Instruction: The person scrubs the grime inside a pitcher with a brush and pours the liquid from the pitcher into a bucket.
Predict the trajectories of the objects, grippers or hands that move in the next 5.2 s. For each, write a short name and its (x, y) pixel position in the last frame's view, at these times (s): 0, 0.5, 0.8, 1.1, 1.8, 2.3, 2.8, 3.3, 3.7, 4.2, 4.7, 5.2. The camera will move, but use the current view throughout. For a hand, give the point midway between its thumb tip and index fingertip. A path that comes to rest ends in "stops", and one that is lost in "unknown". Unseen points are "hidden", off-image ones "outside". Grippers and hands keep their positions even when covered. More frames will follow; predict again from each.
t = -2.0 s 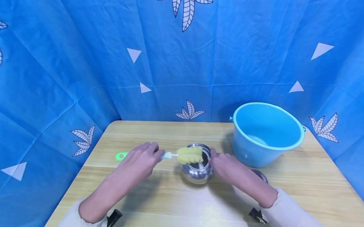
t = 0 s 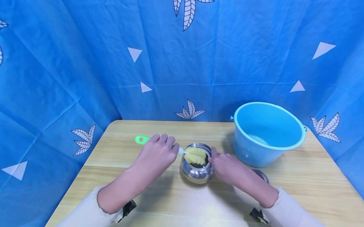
green-handled yellow sponge brush: (173, 149) (176, 150) (179, 151) (180, 151) (182, 150) (183, 150) (183, 151) (182, 150) (183, 149) (187, 148) (197, 150) (197, 152)
left hand: (168, 148) (173, 150) (177, 149) (176, 151) (177, 149) (180, 150) (183, 152) (185, 154) (184, 155) (187, 150) (198, 153) (198, 148)
right hand: (208, 155) (209, 155) (209, 154) (209, 154) (211, 154) (211, 155) (211, 155) (212, 156) (211, 155) (211, 155) (212, 166) (210, 162)

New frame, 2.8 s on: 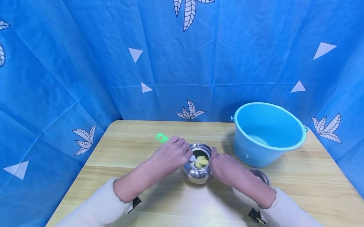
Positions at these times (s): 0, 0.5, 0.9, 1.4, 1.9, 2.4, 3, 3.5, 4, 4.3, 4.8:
green-handled yellow sponge brush: (183, 151) (182, 150) (183, 149) (187, 148) (197, 150) (197, 153) (192, 150) (190, 148) (188, 146) (186, 144) (186, 144)
left hand: (183, 152) (186, 154) (184, 155) (187, 150) (198, 153) (199, 148) (191, 144) (189, 148) (190, 148) (188, 147) (188, 149)
right hand: (212, 156) (212, 156) (211, 155) (212, 155) (212, 166) (210, 162) (212, 155) stops

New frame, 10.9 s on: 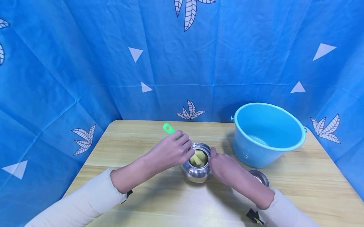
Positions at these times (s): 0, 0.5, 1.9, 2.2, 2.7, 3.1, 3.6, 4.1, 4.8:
green-handled yellow sponge brush: (184, 145) (185, 146) (180, 142) (178, 140) (174, 139) (171, 139) (168, 139) (165, 140) (160, 140)
left hand: (183, 148) (182, 148) (178, 144) (175, 142) (171, 141) (169, 139) (164, 140) (160, 140) (156, 141)

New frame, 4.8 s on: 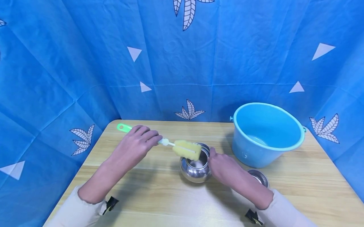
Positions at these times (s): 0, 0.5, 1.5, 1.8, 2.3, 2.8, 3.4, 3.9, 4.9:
green-handled yellow sponge brush: (159, 140) (157, 139) (145, 140) (143, 140) (139, 142) (138, 144) (139, 148) (139, 150) (140, 154)
left hand: (155, 141) (152, 141) (141, 141) (139, 141) (134, 143) (134, 145) (136, 148) (135, 151) (136, 156)

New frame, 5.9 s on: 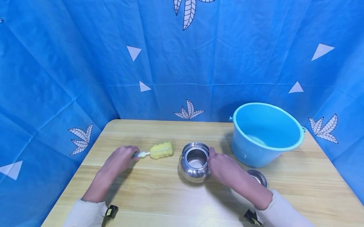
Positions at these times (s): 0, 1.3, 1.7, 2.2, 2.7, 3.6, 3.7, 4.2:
left hand: (136, 157) (161, 147) (171, 147) (179, 150) (184, 153) (185, 154) stops
right hand: (207, 155) (207, 155) (207, 155) (208, 156) (207, 156) (207, 163) stops

